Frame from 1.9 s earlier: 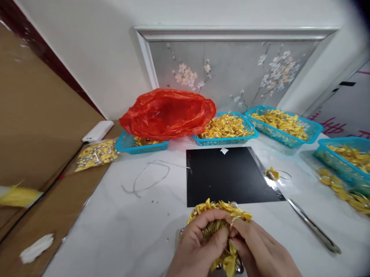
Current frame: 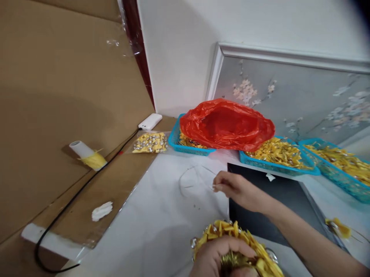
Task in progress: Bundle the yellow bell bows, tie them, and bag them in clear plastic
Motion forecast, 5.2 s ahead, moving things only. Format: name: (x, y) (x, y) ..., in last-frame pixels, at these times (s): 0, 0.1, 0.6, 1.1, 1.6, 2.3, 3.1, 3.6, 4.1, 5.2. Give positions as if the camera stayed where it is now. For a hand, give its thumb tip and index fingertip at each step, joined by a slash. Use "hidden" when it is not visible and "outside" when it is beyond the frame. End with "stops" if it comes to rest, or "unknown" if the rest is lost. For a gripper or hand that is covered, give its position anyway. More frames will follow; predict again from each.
bunch of yellow bell bows: hidden (240, 248) (291, 242) (289, 239) (284, 234) (295, 238) (297, 240) (308, 247) (303, 246) (280, 242)
white tying string: (213, 178) (249, 179) (331, 260) hidden hidden hidden hidden hidden hidden hidden
right hand: (217, 184)/(218, 191) (248, 177)/(248, 183) (345, 263)/(324, 265) (322, 260)/(302, 248) (305, 246)/(310, 250) (303, 244)/(310, 241) (317, 248)/(312, 239) (325, 247)/(310, 235) (314, 263)/(295, 251) (272, 253)/(268, 250)

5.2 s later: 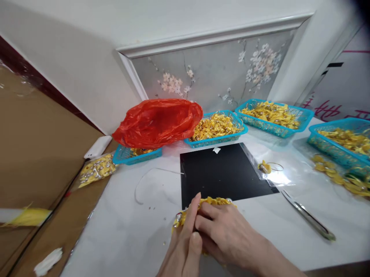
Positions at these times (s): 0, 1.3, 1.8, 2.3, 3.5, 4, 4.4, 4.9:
bunch of yellow bell bows: (202, 220) (202, 221) (204, 221) (206, 219) (208, 220) (208, 227) (207, 225) (204, 226)
left hand: (197, 229)/(195, 200) (198, 234)/(184, 197) unknown
right hand: (194, 234)/(195, 231) (200, 237)/(192, 235) (202, 241)/(194, 234) (207, 234)/(202, 232) unknown

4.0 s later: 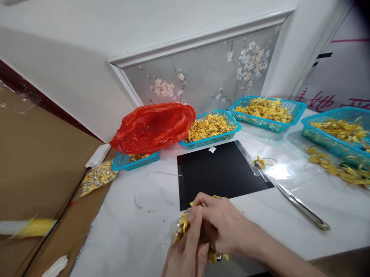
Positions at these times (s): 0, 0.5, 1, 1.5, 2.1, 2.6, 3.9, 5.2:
bunch of yellow bell bows: (202, 226) (201, 225) (198, 226) (199, 229) (200, 232) (196, 236) (201, 242) (205, 238)
left hand: (199, 239)/(198, 206) (198, 234)/(192, 199) (181, 236)/(192, 200) (182, 240)/(196, 205) (180, 237)/(185, 202) (182, 244)/(198, 217) (193, 225)/(195, 229) (198, 215)/(197, 228)
right hand: (206, 231)/(195, 227) (203, 241)/(193, 232) (202, 242)/(193, 229) (200, 239)/(192, 229) (202, 238)/(200, 239) (200, 228)/(199, 234) (199, 202)/(203, 213) (207, 214)/(207, 226)

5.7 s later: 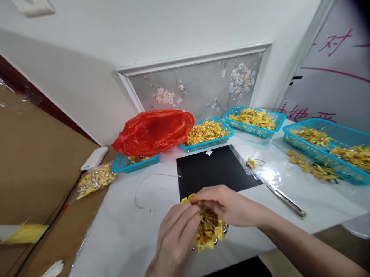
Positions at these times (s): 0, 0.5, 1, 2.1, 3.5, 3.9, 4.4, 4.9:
white tying string: (200, 206) (196, 217) (200, 213) (200, 214) (182, 210) (199, 210) (202, 199) (195, 203)
left hand: (195, 221)/(206, 221) (192, 218)/(200, 220) (194, 213)/(199, 214) (187, 216)/(190, 220) (186, 207)/(187, 214) (200, 212)/(202, 213) (199, 210)/(204, 218) (196, 210)/(199, 215)
right hand: (207, 200)/(193, 209) (207, 195)/(197, 199) (208, 204)/(201, 208) (222, 204)/(220, 216) (199, 218)/(198, 221) (201, 209)/(196, 215) (199, 201)/(198, 205) (202, 212)/(202, 216)

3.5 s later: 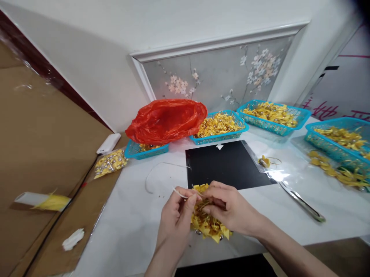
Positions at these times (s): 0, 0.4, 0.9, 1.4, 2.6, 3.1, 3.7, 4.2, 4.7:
bunch of yellow bell bows: (209, 211) (214, 214) (215, 212) (212, 213) (214, 212) stops
white tying string: (191, 198) (208, 199) (211, 189) (203, 193) (208, 198) (207, 197) (210, 194) (216, 197) (216, 198)
left hand: (195, 195)/(196, 202) (209, 202)/(210, 203) (208, 200)/(212, 208) (204, 199)/(207, 204) (208, 201)/(206, 200) (210, 203)/(210, 211) (215, 202)/(212, 199) (212, 201)/(205, 197) (212, 204)/(212, 208)
right hand: (207, 207)/(207, 210) (209, 199)/(204, 204) (209, 190)/(207, 195) (210, 202)/(210, 205) (209, 197)/(213, 200) (208, 197)/(210, 200) (214, 185)/(213, 197) (222, 175)/(218, 183) (220, 183)/(218, 193)

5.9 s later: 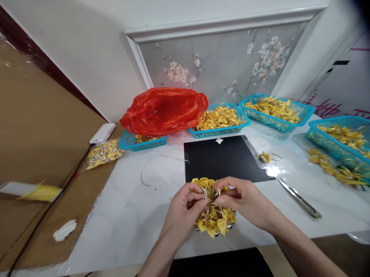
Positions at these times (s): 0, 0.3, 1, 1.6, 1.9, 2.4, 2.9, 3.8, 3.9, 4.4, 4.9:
bunch of yellow bell bows: (213, 206) (213, 206) (212, 205) (213, 205) (212, 207) (209, 210) stops
white tying string: (212, 200) (211, 194) (207, 198) (207, 197) (206, 196) (206, 199) (204, 201) stops
left hand: (209, 199)/(203, 196) (209, 199)/(203, 198) (209, 198)/(204, 198) (208, 200)/(203, 198) (208, 199)/(203, 197) (207, 201)/(203, 200) (206, 201)/(203, 200) (207, 204)/(205, 207) (206, 205)/(204, 207) (206, 203)/(202, 202) (204, 206)/(207, 201)
right hand: (216, 201)/(216, 194) (218, 196)/(215, 196) (229, 175)/(219, 166) (222, 186)/(218, 195) (215, 189)/(216, 196) (214, 200)/(212, 202) (212, 206)/(203, 211) (211, 205)/(211, 214) (209, 206)/(209, 213) (209, 199)/(209, 197) (211, 200)/(209, 203)

